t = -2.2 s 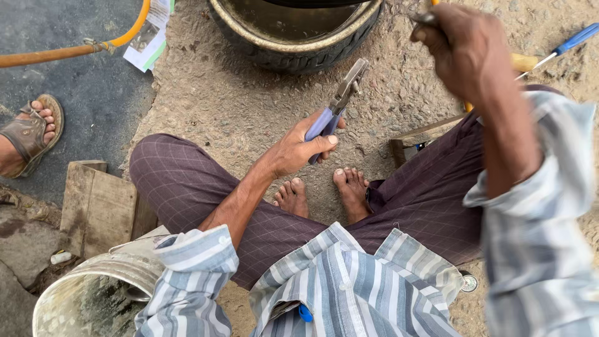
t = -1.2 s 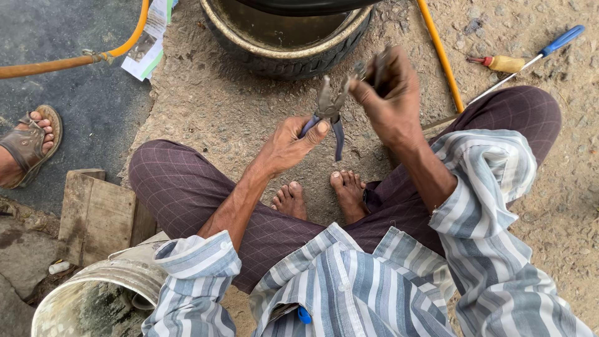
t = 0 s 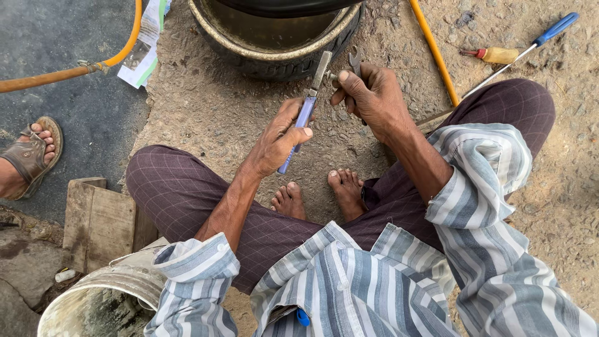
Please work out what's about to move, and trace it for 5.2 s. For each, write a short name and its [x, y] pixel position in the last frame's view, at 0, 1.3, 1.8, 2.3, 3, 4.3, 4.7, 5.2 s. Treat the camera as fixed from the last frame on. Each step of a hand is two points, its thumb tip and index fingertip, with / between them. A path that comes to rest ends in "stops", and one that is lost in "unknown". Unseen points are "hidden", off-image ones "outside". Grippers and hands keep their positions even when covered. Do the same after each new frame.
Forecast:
small dark metal wrench: [358, 77] [348, 88] [351, 81] [358, 78] [337, 99] [327, 104] stops
small metal valve stem with nut: [332, 77] hidden [332, 75] [325, 73] [323, 76] [318, 75] [319, 75] [323, 79]
left hand: [305, 134]/[312, 106] [312, 121]/[303, 105] [314, 128]/[294, 89] [317, 130]/[318, 120] [312, 133]/[321, 121] [310, 133]/[321, 119] [311, 134]/[321, 120] [305, 141]/[322, 131]
right hand: [341, 75]/[340, 86] [333, 89]/[344, 86] [338, 86]/[346, 79] [356, 81]/[348, 73] [336, 92]/[331, 106] [332, 95]/[324, 108] [332, 96]/[324, 108] [336, 101]/[335, 128]

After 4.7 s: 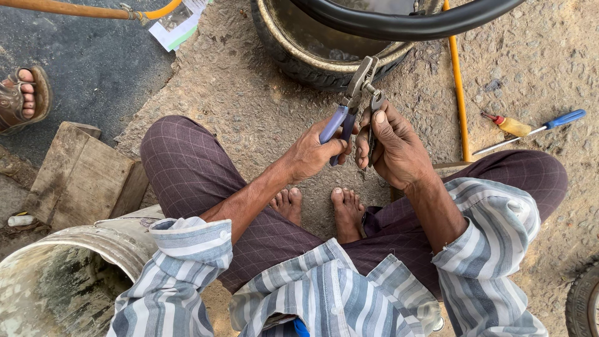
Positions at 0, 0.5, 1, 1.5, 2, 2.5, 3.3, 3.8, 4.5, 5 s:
purple-handled pliers: [349, 104] [349, 110] [349, 119] [349, 126] [357, 127] [358, 129] [351, 96] [347, 95] [354, 103] [355, 104]
small dark metal wrench: [373, 122] [371, 121] [399, 109] [401, 108] [411, 108] [412, 110] [408, 104] [435, 100] [400, 111] [396, 109]
small metal valve stem with nut: [372, 90] [372, 95] [377, 106] [380, 107] [388, 110] [392, 112] [379, 77] [381, 81] [383, 87] hidden
left hand: [344, 144]/[355, 133] [336, 149]/[353, 144] [336, 152]/[349, 151] [339, 151]/[346, 154] [343, 156]/[352, 156] [345, 157]/[354, 159] [337, 132]/[333, 113] [339, 130]/[333, 120] [343, 136]/[339, 123] [344, 135]/[339, 121]
right hand: [382, 114]/[369, 122] [381, 120]/[370, 144] [397, 120]/[413, 117] [414, 112]/[421, 108] [429, 119]/[425, 104] [430, 114]/[429, 107] [405, 111]/[397, 108] [416, 88]/[425, 93] [387, 102]/[390, 96] [381, 107]/[388, 100]

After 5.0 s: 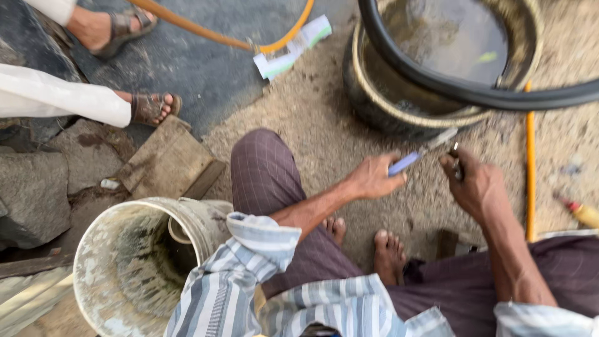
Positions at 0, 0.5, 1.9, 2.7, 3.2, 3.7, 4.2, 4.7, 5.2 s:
purple-handled pliers: [418, 154] [423, 159] [400, 138] [412, 146] [412, 146] [410, 151] [408, 169] [404, 148] [410, 152]
small dark metal wrench: [458, 167] [458, 164] [460, 168] [446, 160] [443, 160] [437, 161] [454, 170] [504, 164] [471, 166]
small metal valve stem with nut: hidden hidden hidden [435, 136] [434, 137] [430, 142] [437, 165] [430, 133] [439, 138]
left hand: [402, 178]/[399, 166] [402, 187]/[398, 169] [406, 167]/[402, 160] [415, 179]/[417, 170] [411, 181]/[416, 174] [396, 186]/[415, 177] [391, 194]/[403, 194] [398, 179]/[410, 170] [405, 180]/[409, 175]
right hand: [444, 161]/[451, 157] [442, 154]/[452, 154] [456, 171]/[462, 170] [448, 155]/[436, 168] [442, 157]/[427, 168] [442, 161]/[425, 188] [472, 174]/[475, 170] [490, 165]/[499, 164] [464, 172]/[470, 166]

